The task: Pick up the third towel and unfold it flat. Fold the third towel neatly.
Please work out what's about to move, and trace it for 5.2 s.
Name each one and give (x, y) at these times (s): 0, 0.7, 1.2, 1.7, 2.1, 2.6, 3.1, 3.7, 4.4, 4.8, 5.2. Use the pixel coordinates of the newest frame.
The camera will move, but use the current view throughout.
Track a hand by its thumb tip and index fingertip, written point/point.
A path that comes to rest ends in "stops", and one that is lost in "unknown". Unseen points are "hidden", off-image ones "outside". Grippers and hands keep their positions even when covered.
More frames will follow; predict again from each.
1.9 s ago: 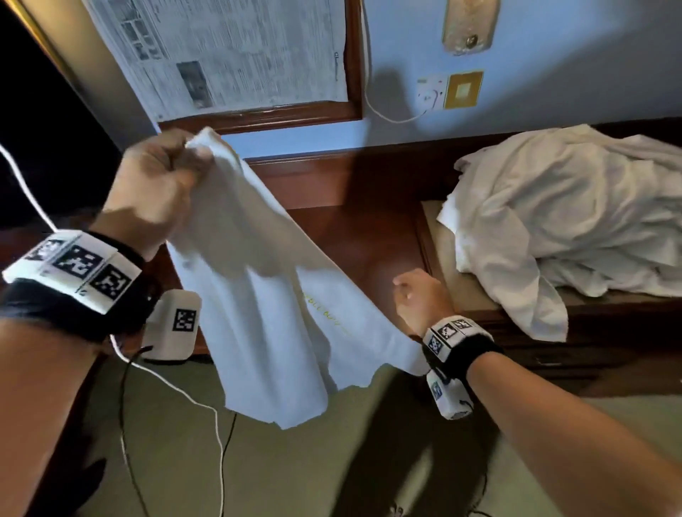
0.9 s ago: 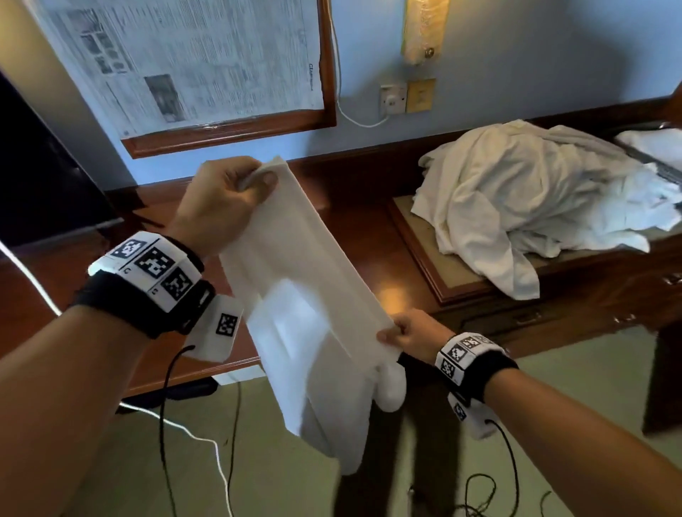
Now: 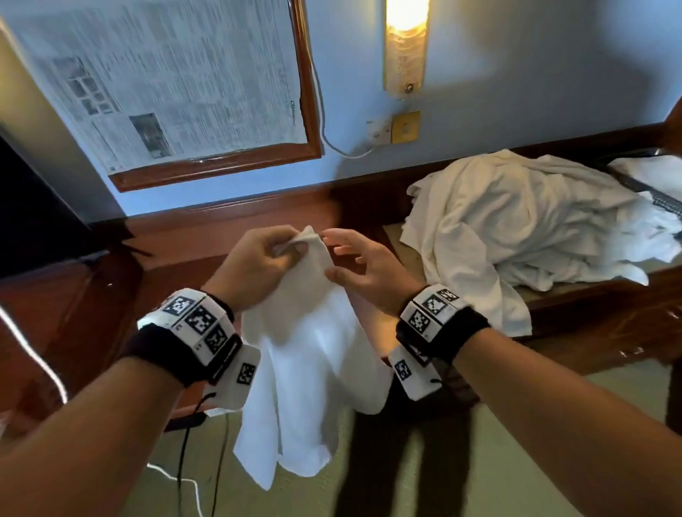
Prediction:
white towel with gold hotel lettering: (307, 357) (361, 337) (374, 306) (337, 356) (298, 306) (270, 397) (272, 405) (253, 344) (275, 314) (272, 311) (269, 302)
left hand: (305, 247)/(311, 255) (320, 225)/(310, 250) (321, 307)/(312, 330) (312, 262)/(306, 276) (244, 353)/(238, 363) (110, 326)/(116, 341) (63, 380)/(70, 377) (48, 317)/(57, 309) (201, 268)/(191, 268) (231, 324)/(215, 310) (230, 335)/(218, 319)
right hand: (327, 270)/(325, 241) (323, 202)/(327, 207) (366, 139)/(369, 141) (324, 253)/(321, 256) (312, 166)/(307, 159) (389, 289)/(393, 293) (449, 304)/(452, 304) (418, 263)/(419, 248) (339, 250)/(350, 242) (331, 304)/(339, 285) (327, 311)/(338, 294)

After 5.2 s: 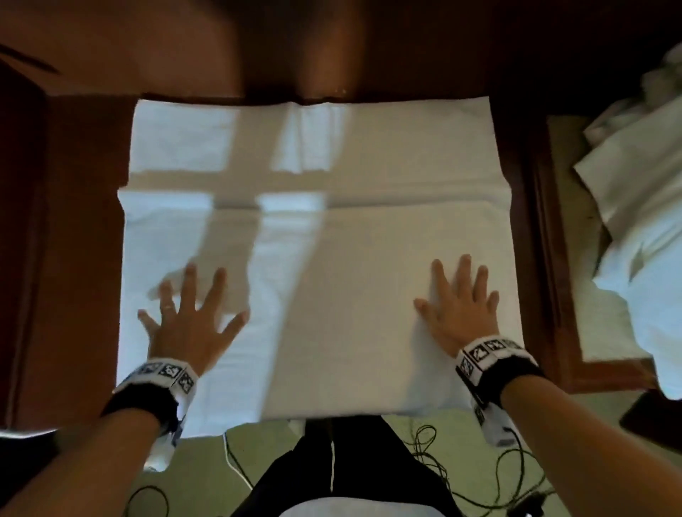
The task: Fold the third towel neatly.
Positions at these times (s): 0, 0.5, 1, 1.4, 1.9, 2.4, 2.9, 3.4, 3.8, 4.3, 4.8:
white towel with gold hotel lettering: (318, 261) (319, 262) (319, 239) (320, 244) (325, 260) (302, 279) (305, 276) (307, 265) (314, 268) (317, 313) (324, 281)
left hand: (248, 316)/(221, 270) (254, 265)/(228, 219) (262, 272)/(233, 227) (282, 336)/(253, 289) (147, 398)/(154, 372) (83, 411)/(80, 397) (182, 389)/(162, 348) (256, 428)/(235, 354) (222, 430)/(242, 381) (163, 434)/(165, 454) (157, 289)/(139, 315)
right hand: (418, 300)/(438, 263) (420, 256)/(437, 221) (418, 263)/(438, 224) (428, 326)/(450, 285) (336, 365)/(338, 320) (330, 367)/(334, 317) (399, 355)/(411, 320) (457, 398)/(476, 351) (472, 414)/(440, 368) (498, 424)/(492, 413) (517, 288)/(502, 285)

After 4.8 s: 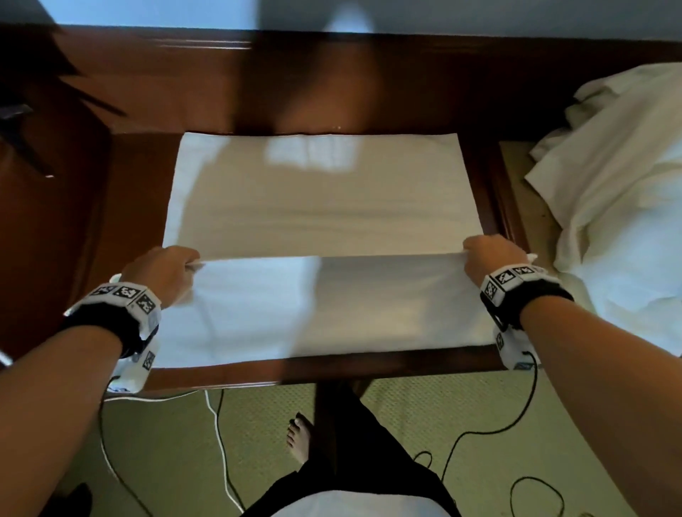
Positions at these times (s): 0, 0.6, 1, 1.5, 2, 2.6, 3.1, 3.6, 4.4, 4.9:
white towel with gold hotel lettering: (325, 254) (321, 226) (319, 251) (316, 257) (316, 256) (318, 262) (323, 270) (323, 268) (334, 256) (324, 301)
left hand: (192, 262)/(178, 278) (207, 232)/(210, 210) (247, 327)/(231, 294) (300, 342)/(280, 299) (321, 338)/(311, 295) (263, 327)/(250, 289) (259, 237)/(249, 231) (259, 195)/(255, 165) (228, 182)/(212, 188) (242, 381)/(244, 355)
right hand: (481, 258)/(470, 259) (451, 223)/(448, 204) (413, 305)/(423, 273) (349, 329)/(348, 293) (369, 306)/(375, 272) (372, 322)/(375, 276) (392, 241)/(399, 233) (416, 186)/(410, 159) (454, 170)/(454, 166) (466, 335)/(461, 317)

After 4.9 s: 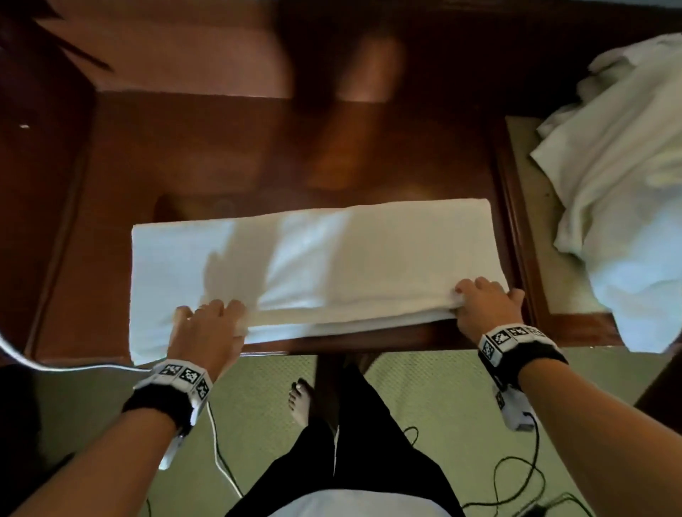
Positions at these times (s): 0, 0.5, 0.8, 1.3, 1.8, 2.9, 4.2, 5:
white towel with gold hotel lettering: (318, 273) (320, 261) (321, 259) (323, 266) (315, 267) (307, 271) (426, 190) (416, 218)
left hand: (231, 350)/(232, 324) (228, 336)/(245, 301) (207, 337)/(217, 299) (255, 315)/(249, 280) (285, 289)/(269, 255) (319, 292)/(301, 257) (349, 261)/(339, 259) (351, 258)/(355, 247)
right hand: (461, 311)/(457, 294) (466, 313)/(447, 280) (402, 314)/(386, 284) (357, 298)/(354, 269) (327, 288)/(332, 252) (445, 302)/(451, 274) (511, 94)/(529, 80) (452, 279)/(448, 268)

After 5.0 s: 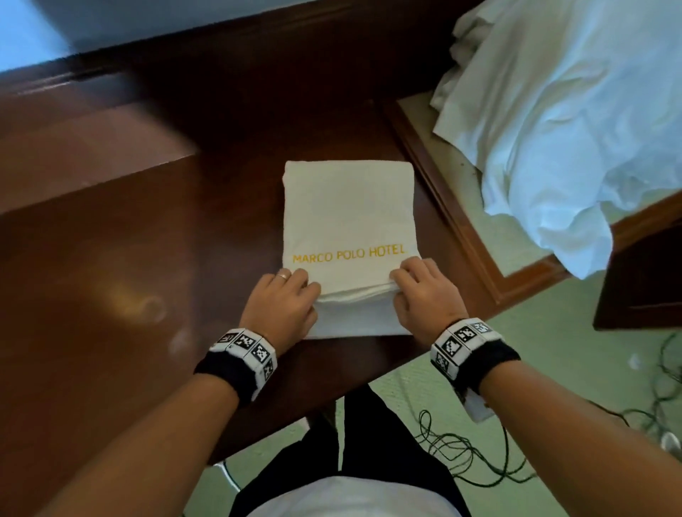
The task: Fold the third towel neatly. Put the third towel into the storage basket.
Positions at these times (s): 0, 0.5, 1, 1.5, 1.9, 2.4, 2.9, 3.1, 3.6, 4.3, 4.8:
white towel with gold hotel lettering: (350, 245) (352, 254) (352, 255) (353, 257) (354, 254) (374, 263) (614, 140) outside outside outside outside
left hand: (303, 311)/(303, 299) (303, 347)/(303, 331) (328, 305)/(316, 259) (335, 228)/(319, 190) (337, 272)/(293, 258) (356, 277)/(331, 264) (673, 139)/(632, 113) outside outside outside outside
right hand: (406, 294)/(399, 284) (407, 349)/(405, 330) (387, 297)/(400, 262) (382, 229)/(385, 199) (392, 275)/(420, 264) (414, 276)/(436, 276) outside outside outside outside outside

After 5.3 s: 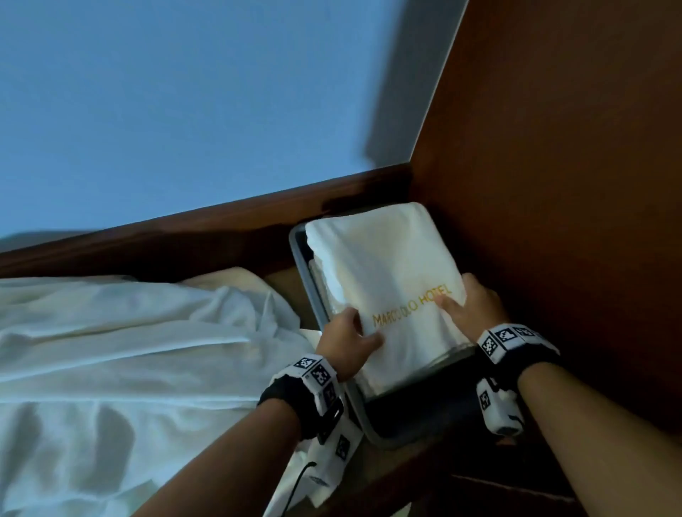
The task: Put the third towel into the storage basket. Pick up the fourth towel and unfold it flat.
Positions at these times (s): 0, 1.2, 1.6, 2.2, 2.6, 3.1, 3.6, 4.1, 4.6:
white towel with gold hotel lettering: (392, 290) (394, 295) (357, 289) stops
crumpled white towel: (144, 368) (144, 368) (144, 368) (58, 414) (41, 427) (35, 431) outside outside outside
left hand: (383, 335)/(368, 328) (340, 299)/(332, 274) outside outside outside outside unknown
right hand: (438, 300)/(455, 296) (398, 347)/(421, 314) (209, 401)/(231, 414) outside outside outside outside unknown

